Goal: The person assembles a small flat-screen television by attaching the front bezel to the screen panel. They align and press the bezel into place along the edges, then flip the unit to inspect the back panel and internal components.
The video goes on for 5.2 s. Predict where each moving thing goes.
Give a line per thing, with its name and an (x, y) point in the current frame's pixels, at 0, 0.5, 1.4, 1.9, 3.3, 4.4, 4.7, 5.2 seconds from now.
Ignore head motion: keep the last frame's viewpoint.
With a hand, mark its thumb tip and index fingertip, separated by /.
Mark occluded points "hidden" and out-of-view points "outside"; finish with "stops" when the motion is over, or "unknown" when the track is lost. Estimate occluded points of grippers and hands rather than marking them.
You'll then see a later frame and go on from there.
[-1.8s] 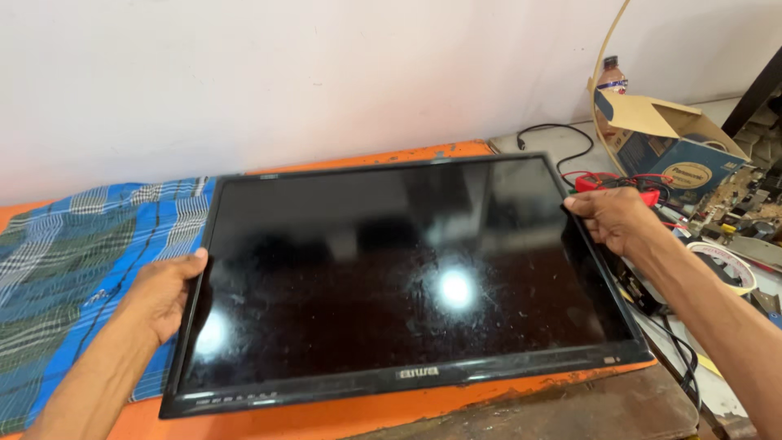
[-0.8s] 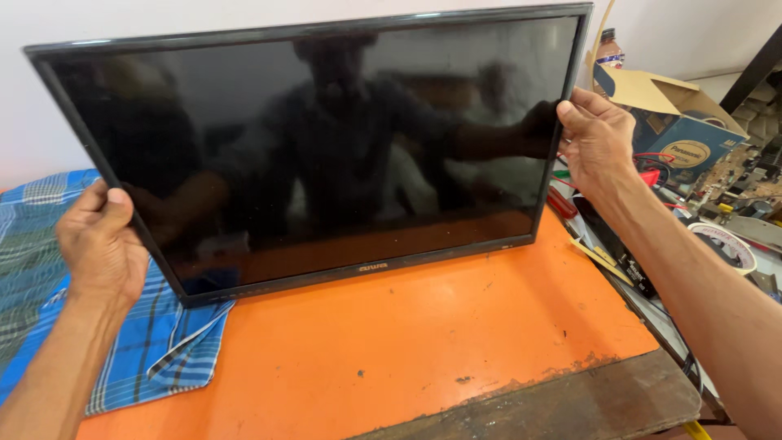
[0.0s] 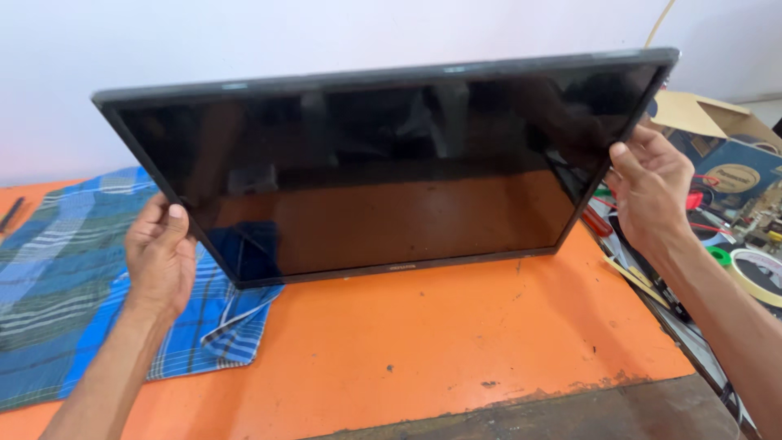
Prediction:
black flat-screen television: (391, 177) (403, 223) (429, 342) (449, 322) (416, 336) (405, 358) (390, 359) (404, 351)
left hand: (175, 201)/(184, 182) outside/(84, 209) outside/(204, 419) outside/(251, 414) outside/(198, 436) outside outside outside
right hand: (615, 147)/(614, 124) outside/(689, 158) (763, 407)/(715, 374) (718, 389)/(685, 377) (693, 423)/(661, 429) outside outside outside

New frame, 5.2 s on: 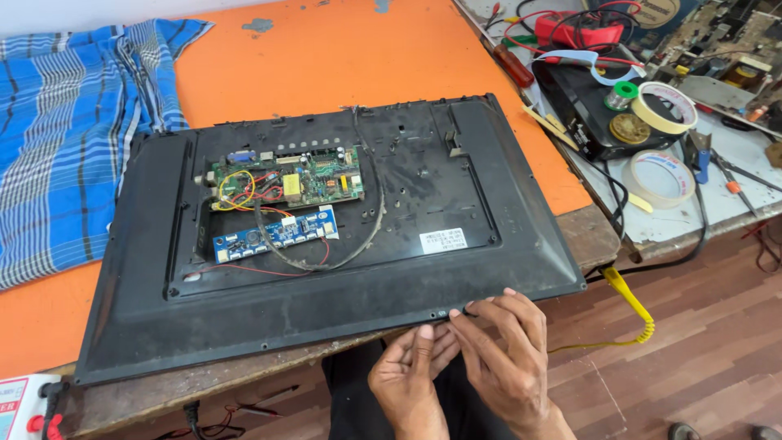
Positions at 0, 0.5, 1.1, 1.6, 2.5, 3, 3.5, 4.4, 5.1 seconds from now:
black flat-screen television: (328, 230) (329, 230) (328, 233) (325, 232) (312, 236) (334, 240) (343, 240) (345, 238) (321, 246)
left hand: (425, 328)/(433, 322) (421, 327)/(407, 338) (426, 331)/(412, 318) (423, 333)/(413, 322) (417, 327)/(407, 318) (417, 375)/(411, 383) (438, 363)/(404, 336) (447, 358)/(408, 330) (418, 360)/(415, 356)
right hand: (459, 327)/(456, 313) (445, 323)/(452, 311) (444, 323)/(449, 313) (445, 321)/(446, 313) (497, 301)/(493, 306) (504, 343)/(500, 333) (477, 361)/(489, 331) (457, 358)/(453, 284) (469, 354)/(458, 308)

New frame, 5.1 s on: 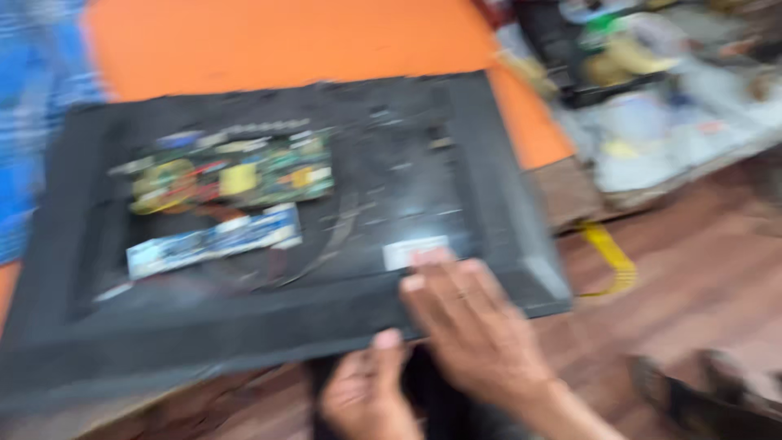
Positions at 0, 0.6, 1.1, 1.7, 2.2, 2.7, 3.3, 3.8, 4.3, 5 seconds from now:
black flat-screen television: (279, 226) (281, 224) (284, 218) (319, 217) (339, 233) (328, 230) (333, 232) (332, 232) (332, 230) (316, 228)
left hand: (388, 337)/(386, 332) (375, 328)/(396, 329) (406, 341)/(417, 349) (514, 314)/(515, 268) (521, 329)/(501, 241) (515, 331)/(514, 240) (512, 327)/(513, 241) (520, 326)/(524, 278) (501, 322)/(512, 263) (374, 331)/(377, 297)
right hand: (437, 328)/(423, 283) (546, 308)/(502, 314) (576, 299)/(516, 306) (538, 289)/(508, 294) (522, 320)/(543, 270) (512, 318)/(530, 271) (520, 321)/(537, 276) (531, 310)/(533, 293) (526, 308)/(522, 291) (549, 307)/(534, 283)

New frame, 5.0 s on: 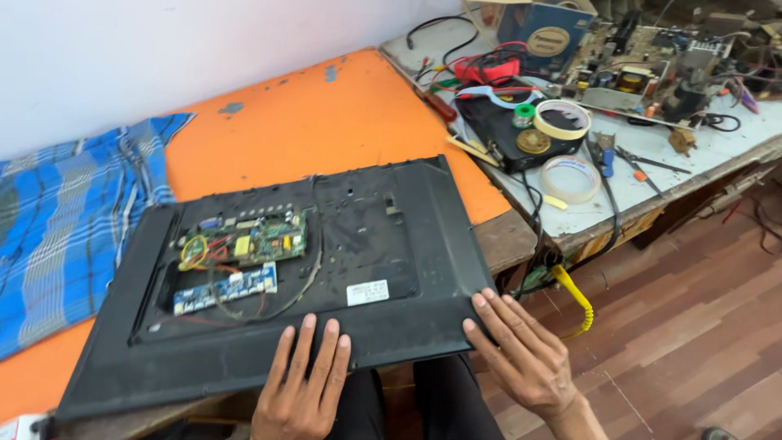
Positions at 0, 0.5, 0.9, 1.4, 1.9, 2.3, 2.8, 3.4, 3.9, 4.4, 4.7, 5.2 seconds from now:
black flat-screen television: (283, 275) (237, 272) (186, 184) (247, 135) (242, 132) (245, 135) (239, 130) (182, 165) (201, 220) (211, 222) (208, 208) (209, 162)
left hand: (338, 365)/(338, 333) (285, 340)/(288, 296) (251, 210)/(247, 167) (310, 74)/(335, 5) (391, 62)/(409, 17) (421, 29)/(404, 20) (404, 18)/(402, 15) (411, 188)/(379, 137) (429, 278)/(398, 239) (415, 281)/(391, 265) (406, 268)/(383, 262) (417, 190)/(389, 152)
right hand: (488, 338)/(469, 314) (487, 319)/(467, 289) (484, 205)/(472, 146) (461, 64)/(436, 16) (456, 42)/(436, 14) (436, 19)/(439, 6) outside (494, 164)/(475, 144) (511, 276)/(494, 247) (454, 296)/(476, 259) (438, 273)/(460, 247) (437, 191)/(456, 149)

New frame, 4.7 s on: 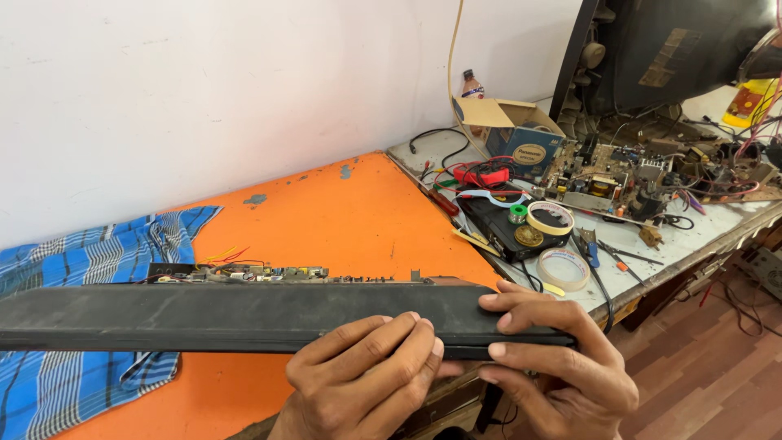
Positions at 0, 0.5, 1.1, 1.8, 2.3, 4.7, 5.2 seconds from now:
black flat-screen television: (275, 308) (276, 267) (274, 264) (283, 302) (280, 310) (288, 322) (301, 311)
left hand: (449, 362)/(430, 357) (455, 292)/(431, 259) (422, 294)/(379, 260) (426, 349)/(387, 316) (430, 360)/(397, 328) unknown
right hand: (476, 367)/(497, 343) (467, 291)/(483, 256) (472, 285)/(492, 255) (468, 353)/(477, 323) (447, 356)/(455, 326) (444, 249)/(438, 236) (429, 237)/(433, 201)

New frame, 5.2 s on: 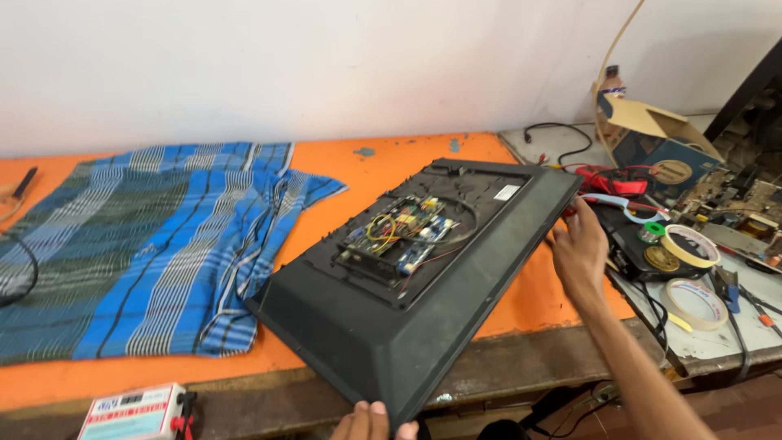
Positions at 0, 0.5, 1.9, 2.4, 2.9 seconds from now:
black flat-screen television: (422, 263) (441, 268) (446, 288) (448, 318) (420, 325)
left hand: (417, 421)/(406, 417) outside/(455, 435) (359, 360)/(370, 362) unknown
right hand: (558, 225)/(573, 191) (515, 327)/(498, 309) (532, 382)/(523, 353) (547, 431)/(544, 404) (534, 438)/(524, 403)

